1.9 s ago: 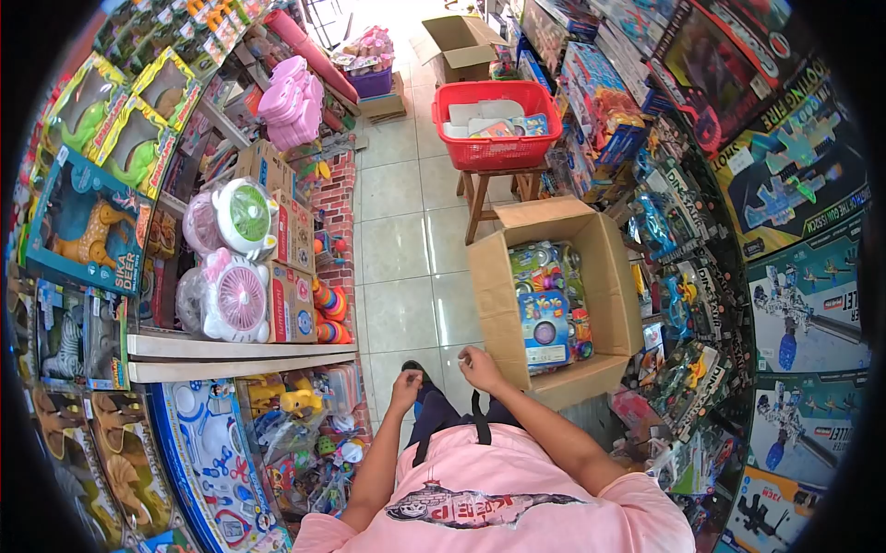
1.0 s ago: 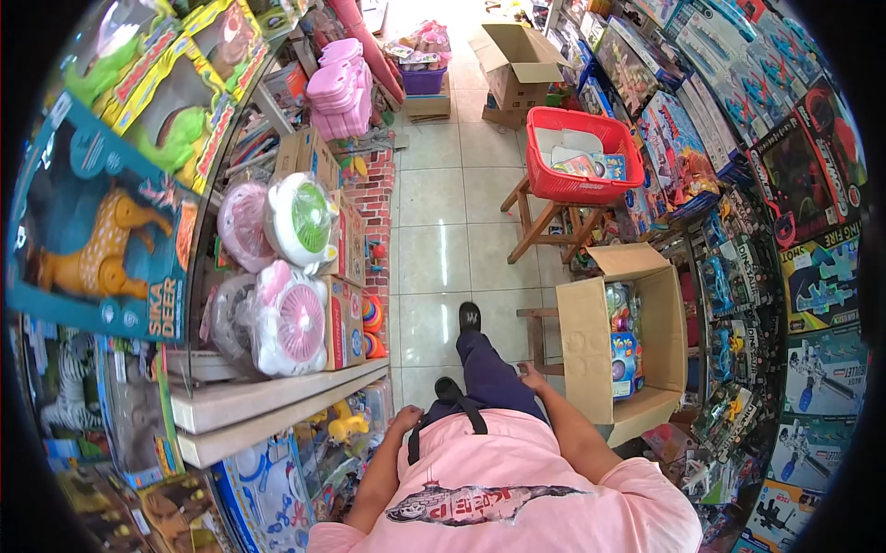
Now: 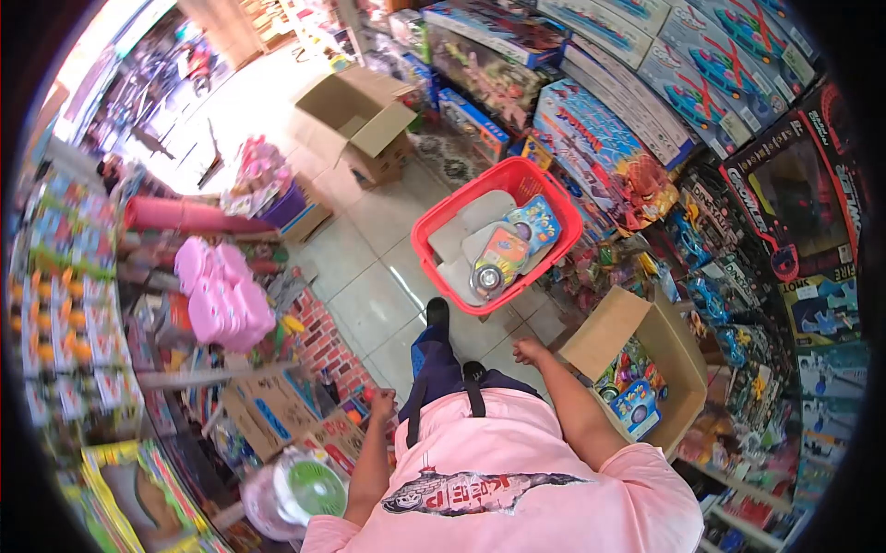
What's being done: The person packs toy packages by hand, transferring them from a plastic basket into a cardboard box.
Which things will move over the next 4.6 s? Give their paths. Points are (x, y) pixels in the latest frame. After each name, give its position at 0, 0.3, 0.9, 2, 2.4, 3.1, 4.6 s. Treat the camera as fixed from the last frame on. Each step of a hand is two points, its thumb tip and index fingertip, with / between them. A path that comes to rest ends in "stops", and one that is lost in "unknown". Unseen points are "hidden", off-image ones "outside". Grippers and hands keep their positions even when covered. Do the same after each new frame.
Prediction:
orange-green carded silver yo-yo: (498, 260) (498, 260) (503, 257) (452, 210) (437, 206) (452, 214) (592, 332)
red carded purple yo-yo: (478, 246) (478, 246) (478, 246) (497, 239) (492, 251) (501, 240) (619, 368)
left hand: (395, 388)/(395, 391) (377, 288)/(377, 292) (475, 269)/(471, 262) (437, 218)/(441, 219) (424, 215)/(428, 213) (439, 219)/(442, 211) (595, 349)/(592, 328)
right hand: (513, 343)/(513, 344) (551, 287)/(553, 286) (489, 266)/(499, 267) (494, 235)/(494, 243) (489, 259)/(502, 262) (506, 240)/(504, 239) (619, 387)/(630, 379)

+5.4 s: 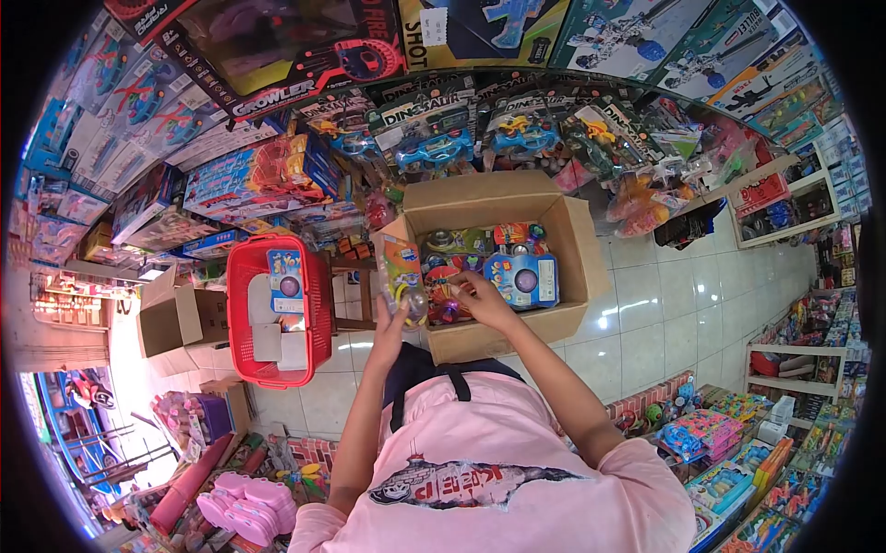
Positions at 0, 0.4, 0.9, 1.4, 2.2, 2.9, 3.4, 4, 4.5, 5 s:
orange-green carded silver yo-yo: (401, 278) (479, 258) (448, 251) (447, 256) stops
small blue carded silver yo-yo: hidden hidden hidden hidden (266, 342) (266, 342) (266, 342) (266, 342) (269, 340) (230, 324)
left hand: (397, 304)/(387, 294) (473, 297)/(460, 271) (456, 270)/(435, 262) (447, 287)/(436, 269) (370, 421)/(369, 427) (320, 440)/(317, 442) (285, 421)/(283, 416) (259, 346)/(259, 342) (261, 336)/(266, 338) (213, 318)/(241, 320)
right hand: (449, 292)/(452, 282) (476, 276)/(484, 267) (455, 258)/(458, 260) (493, 272)/(486, 257) (504, 377)/(509, 384) (426, 385)/(434, 384) (376, 352)/(378, 351) (276, 316)/(276, 309) (278, 337)/(281, 328) (244, 336)/(239, 329)

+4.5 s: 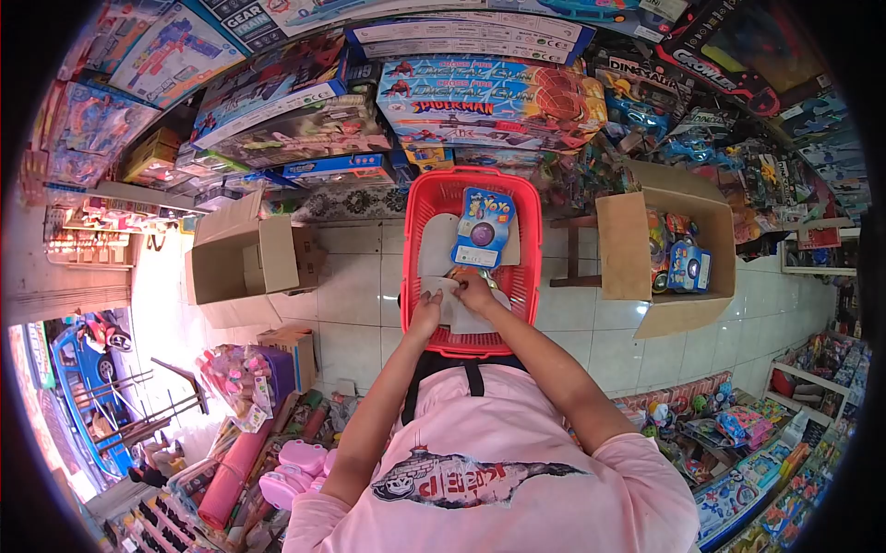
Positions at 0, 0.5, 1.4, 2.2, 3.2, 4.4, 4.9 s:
small blue carded silver yo-yo: (440, 296) (441, 277) (424, 319) (442, 391) (600, 392) (639, 259) (652, 270)
red carded green yo-yo: (473, 318) (473, 318) (471, 289) (509, 375) (653, 416) (692, 254) (665, 234)
left hand: (439, 291)/(429, 292) (401, 265)/(437, 271) (407, 308)/(405, 300) (429, 385)/(427, 371) (608, 386)/(599, 374) (642, 246)/(631, 243) (655, 259)/(640, 255)
right hand: (449, 293)/(450, 282) (470, 295)/(465, 285) (467, 312)/(479, 288) (532, 373)/(522, 351) (662, 409)/(662, 392) (694, 240)/(694, 235) (658, 217)/(654, 217)

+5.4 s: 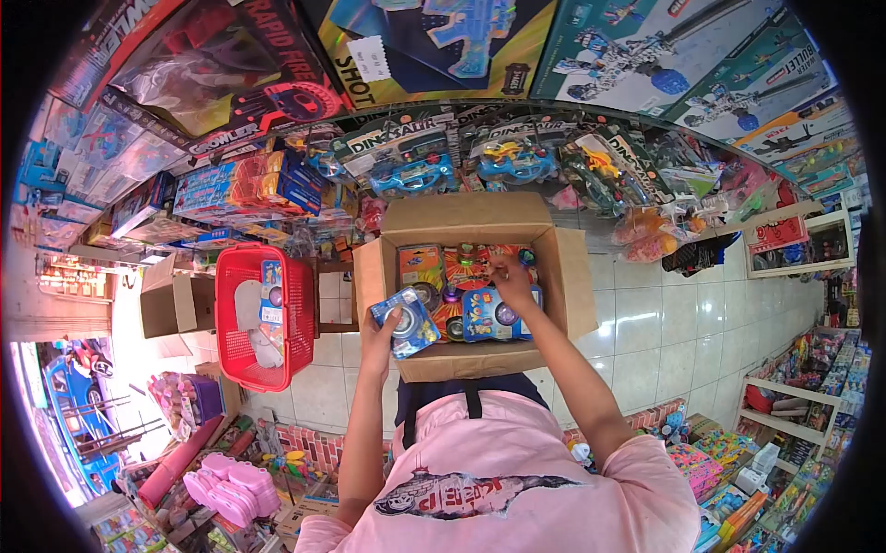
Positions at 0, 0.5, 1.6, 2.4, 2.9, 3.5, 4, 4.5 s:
small blue carded silver yo-yo: (406, 322) (467, 309) (470, 279) stops
left hand: (397, 310)/(391, 305) (461, 303)/(444, 291) (375, 346)/(371, 341) (376, 435)/(380, 434) (375, 478)/(382, 479) (335, 467)/(342, 468) (201, 376)/(202, 373) (264, 323)/(270, 329)
right hand: (489, 268)/(491, 256) (482, 309)/(483, 295) (580, 304)/(579, 302) (485, 385)/(493, 385) (404, 408)/(409, 401) (389, 389)/(401, 387) (292, 272)/(292, 266) (281, 323)/(286, 327)

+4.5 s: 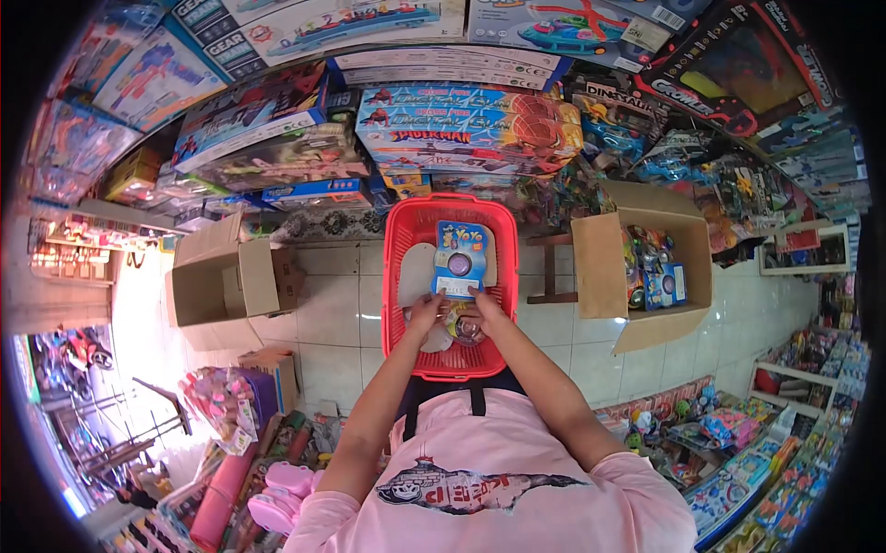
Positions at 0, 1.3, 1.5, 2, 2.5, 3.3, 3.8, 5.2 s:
large blue YoYo package: (460, 260) (385, 339) (380, 343) (367, 352) (383, 375) (539, 389) (590, 373) (616, 282)
red carded purple yo-yo: (417, 274) (417, 282) (426, 293) (437, 344) (471, 393) (601, 413) (639, 397) (670, 287)
left hand: (442, 292)/(445, 299) (383, 343)/(376, 337) (379, 347)/(373, 341) (364, 360)/(362, 351) (376, 379)/(379, 370) (540, 391)/(534, 377) (593, 376)/(584, 363) (619, 281)/(604, 275)
right hand: (467, 291)/(465, 296) (426, 257)/(425, 262) (436, 283)/(439, 283) (451, 359)/(448, 333) (474, 419)/(483, 381) (614, 415)/(611, 403) (648, 396)/(645, 386) (657, 288)/(651, 274)

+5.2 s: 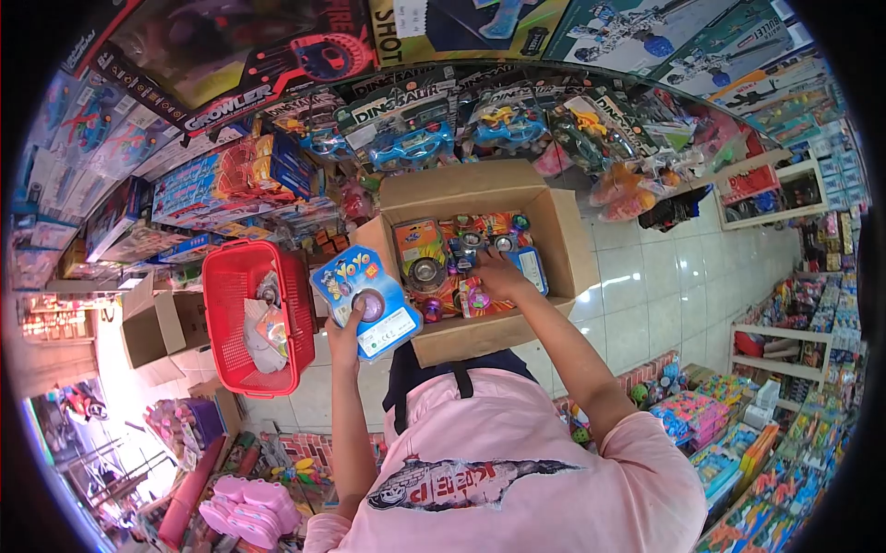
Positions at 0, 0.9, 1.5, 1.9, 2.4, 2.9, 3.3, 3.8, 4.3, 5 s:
large blue YoYo package: (365, 303) (454, 281) (457, 293) (449, 288) stops
left hand: (360, 303)/(355, 296) (445, 285)/(436, 252) (447, 293)/(457, 260) (406, 273)/(398, 255) (410, 405)/(410, 408) (380, 420)/(385, 420) (363, 449)/(369, 450) (352, 456)/(359, 457) (224, 400)/(230, 397) (270, 333)/(271, 333)
right hand: (479, 293)/(469, 276) (483, 278)/(479, 270) (482, 302)/(496, 298) (563, 249)/(561, 245) (547, 343)/(550, 346) (484, 355)/(489, 352) (425, 375)/(432, 363) (400, 381)/(409, 378) (323, 278)/(326, 276) (281, 332)/(292, 312)

